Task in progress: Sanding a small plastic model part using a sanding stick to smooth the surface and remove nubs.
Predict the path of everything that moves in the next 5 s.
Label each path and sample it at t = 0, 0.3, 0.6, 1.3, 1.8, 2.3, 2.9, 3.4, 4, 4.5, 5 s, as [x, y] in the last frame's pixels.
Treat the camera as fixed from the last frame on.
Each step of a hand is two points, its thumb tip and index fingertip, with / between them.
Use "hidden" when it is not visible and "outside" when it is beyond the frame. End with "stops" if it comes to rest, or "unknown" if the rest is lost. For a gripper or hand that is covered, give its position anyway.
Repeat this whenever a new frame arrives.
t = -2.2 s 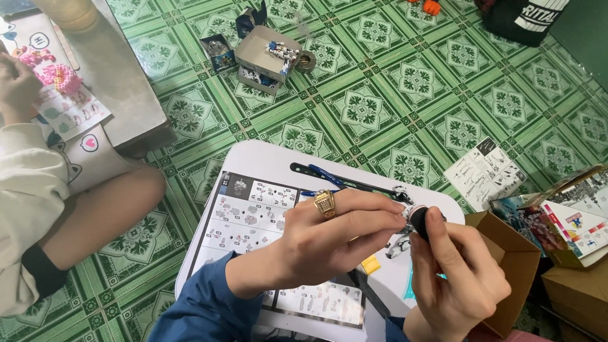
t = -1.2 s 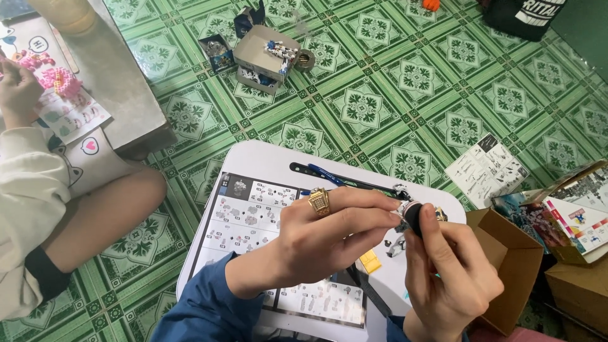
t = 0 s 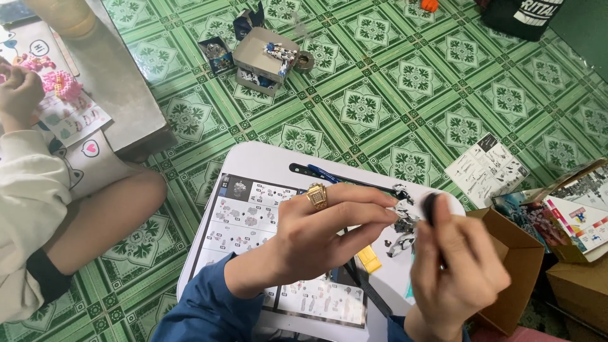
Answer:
black sanding stick: [429, 211] [454, 242] [461, 245] [466, 244] [472, 286] [465, 269] [433, 255] [419, 250] [418, 238] [453, 256] [459, 264]
small white plastic model part: [394, 211] [407, 230] [411, 230] [417, 234] [413, 269] [416, 250] hidden hidden hidden [417, 242] [410, 243]
left hand: [384, 222]/[389, 219] [392, 239]/[399, 235] [390, 240]/[399, 236] [393, 243]/[402, 239] [395, 280]/[402, 278] [397, 256]/[405, 254] [385, 249]/[399, 244] [381, 243]/[393, 237] [381, 243]/[396, 238] [394, 248]/[408, 243] [400, 244]/[411, 229]
right hand: [425, 221]/[446, 198] [417, 240]/[423, 217] [420, 232]/[420, 221] [432, 238]/[426, 226] [432, 283]/[424, 264] [418, 265]/[421, 248] [418, 263]/[428, 229] [399, 251]/[417, 223] [415, 235]/[429, 210] [413, 254]/[416, 243] [416, 252]/[419, 238]

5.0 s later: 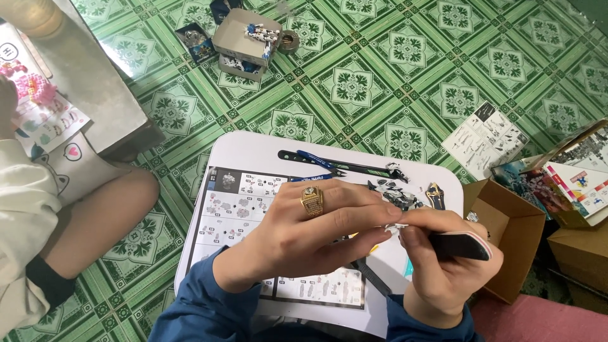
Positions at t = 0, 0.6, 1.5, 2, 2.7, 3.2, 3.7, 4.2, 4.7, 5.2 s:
black sanding stick: [450, 244] [447, 254] [419, 228] [404, 226] [401, 236] [395, 233] [394, 233] [391, 227] [439, 245] [456, 263]
small white plastic model part: [396, 227] [394, 230] [384, 237] [378, 236] [378, 236] [371, 231] [369, 231] [369, 224] [375, 212] [406, 216]
left hand: [383, 230]/[391, 215] [377, 230]/[381, 222] [368, 240]/[373, 230] [364, 244]/[370, 230] [364, 242]/[373, 232] [360, 235]/[368, 229] [361, 234]/[371, 231] [362, 229]/[371, 223] [365, 219]/[371, 205] [386, 227]/[392, 218]
right hand: [406, 235]/[408, 221] [401, 243]/[407, 223] [422, 237]/[419, 190] [397, 229]/[410, 199] [396, 235]/[407, 211] [387, 231]/[402, 213] [386, 232]/[398, 212] [385, 227]/[395, 205] [414, 268]/[429, 209] [413, 229]/[422, 213]

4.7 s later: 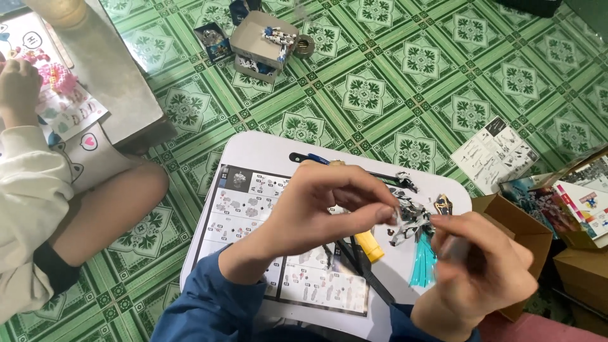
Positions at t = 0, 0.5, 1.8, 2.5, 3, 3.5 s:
black sanding stick: [454, 250] [470, 268] [465, 247] [413, 226] [412, 220] [414, 214]
small white plastic model part: [394, 213] [422, 219] [417, 211] [412, 208] [410, 200] [406, 195]
left hand: [383, 220]/[391, 206] [403, 228]/[412, 220] [397, 215]/[402, 207] [395, 219]/[397, 216] [391, 219]/[393, 210] [389, 213]/[391, 206]
right hand: [429, 271]/[445, 214] [428, 233]/[437, 217] [423, 229]/[457, 199] [407, 236]/[428, 212] [404, 230]/[421, 211] [403, 222]/[418, 200]

